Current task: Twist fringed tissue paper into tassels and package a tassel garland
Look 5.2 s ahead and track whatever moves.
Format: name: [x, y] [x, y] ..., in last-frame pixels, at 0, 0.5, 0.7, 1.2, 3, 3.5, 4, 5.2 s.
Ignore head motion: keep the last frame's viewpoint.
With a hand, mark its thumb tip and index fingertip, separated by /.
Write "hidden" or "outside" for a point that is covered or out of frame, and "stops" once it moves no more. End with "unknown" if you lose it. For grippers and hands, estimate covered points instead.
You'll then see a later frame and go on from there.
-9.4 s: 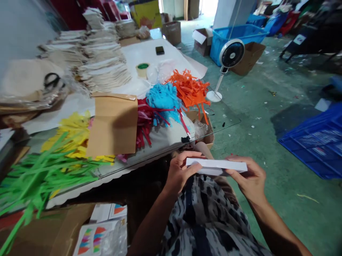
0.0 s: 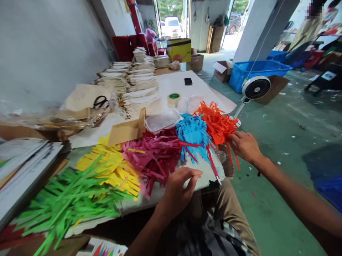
orange fringed tissue paper piece: hidden [224, 129] [226, 128] [225, 127] hidden [306, 178] [322, 189] [252, 166]
left hand: [196, 176]/[202, 178] [212, 141]/[216, 140] [213, 135]/[219, 131] [215, 130]/[217, 124] [218, 134]/[219, 133] [236, 116]/[234, 113] [314, 185]/[320, 182] [260, 174]/[265, 164]
right hand: [230, 142]/[227, 140] [233, 135]/[233, 137] [234, 133]/[234, 134] [235, 123]/[236, 125] unknown

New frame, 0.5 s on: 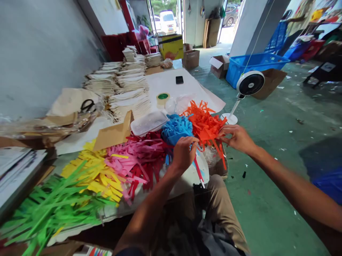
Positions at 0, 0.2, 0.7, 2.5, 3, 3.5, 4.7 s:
orange fringed tissue paper piece: [209, 130] [209, 130] [208, 129] hidden [285, 182] [300, 194] [235, 168]
left hand: [195, 144]/[200, 143] [197, 137]/[203, 134] [199, 131]/[201, 126] [204, 135]/[205, 134] [218, 117]/[217, 114] [292, 189]/[298, 186] [240, 178]/[246, 167]
right hand: [218, 137]/[219, 139] [217, 135]/[218, 135] [217, 125]/[219, 127] unknown

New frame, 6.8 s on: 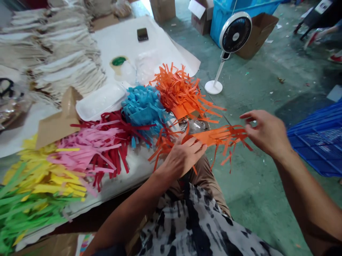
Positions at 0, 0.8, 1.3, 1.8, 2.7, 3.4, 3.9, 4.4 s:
orange fringed tissue paper piece: [207, 138] [195, 141] [205, 138] [203, 138] [197, 138] [201, 136] stops
left hand: [198, 152]/[207, 148] [174, 149]/[180, 152] [199, 148]/[200, 144] [193, 145]/[192, 147] [187, 138]/[186, 139] [198, 141]/[197, 139] [192, 134]/[189, 136] [190, 134]/[194, 133]
right hand: [245, 125]/[238, 121] [215, 150]/[206, 149] [214, 141]/[210, 143] [216, 142]/[214, 143] [211, 140]/[202, 138] [208, 138]/[206, 138] [206, 132]/[209, 134] [215, 131]/[213, 129]

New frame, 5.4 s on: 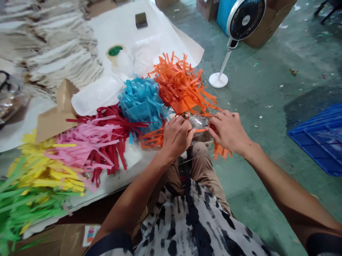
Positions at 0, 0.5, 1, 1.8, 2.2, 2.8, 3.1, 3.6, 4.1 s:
orange fringed tissue paper piece: [200, 131] [201, 131] [205, 129] [197, 191] [166, 192] [120, 179] [108, 181] [104, 187] [95, 189]
left hand: [192, 130]/[189, 130] [196, 133]/[196, 135] [202, 132]/[201, 138] [210, 180]/[201, 173] [171, 177]/[171, 175] [114, 161]/[120, 151] [98, 158]/[109, 156] [92, 165]/[101, 162] [83, 164]/[92, 160]
right hand: [207, 127]/[211, 128] [207, 133]/[202, 134] [208, 130]/[206, 132] [205, 160]/[208, 163] [167, 160]/[175, 165] [105, 97]/[111, 96] [112, 98]/[114, 96] [109, 104]/[113, 98] [94, 103]/[101, 104]

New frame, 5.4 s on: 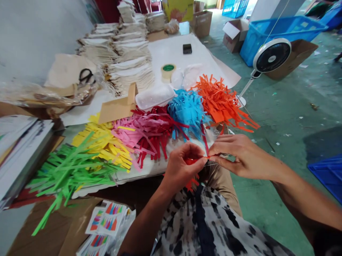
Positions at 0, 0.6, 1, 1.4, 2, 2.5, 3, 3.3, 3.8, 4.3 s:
orange fringed tissue paper piece: [193, 169] [198, 168] [198, 165] [200, 164] [204, 162] [210, 160] [223, 163] [231, 166] [246, 151] [267, 118]
left hand: [209, 159]/[203, 157] [212, 165]/[207, 160] [214, 161]/[212, 161] [216, 161]/[215, 163] [220, 160]/[215, 158] [223, 156]/[219, 156] [235, 158]/[233, 165] [244, 157]/[241, 167] [247, 151]/[240, 162] [219, 122]/[219, 122]
right hand: [211, 158]/[210, 161] [216, 163]/[215, 163] [218, 160]/[216, 159] [221, 161]/[218, 161] [225, 158]/[224, 158] [229, 154]/[228, 156] [248, 151]/[247, 157] [248, 154]/[239, 158] [275, 131]/[266, 133] [251, 138]/[247, 129]

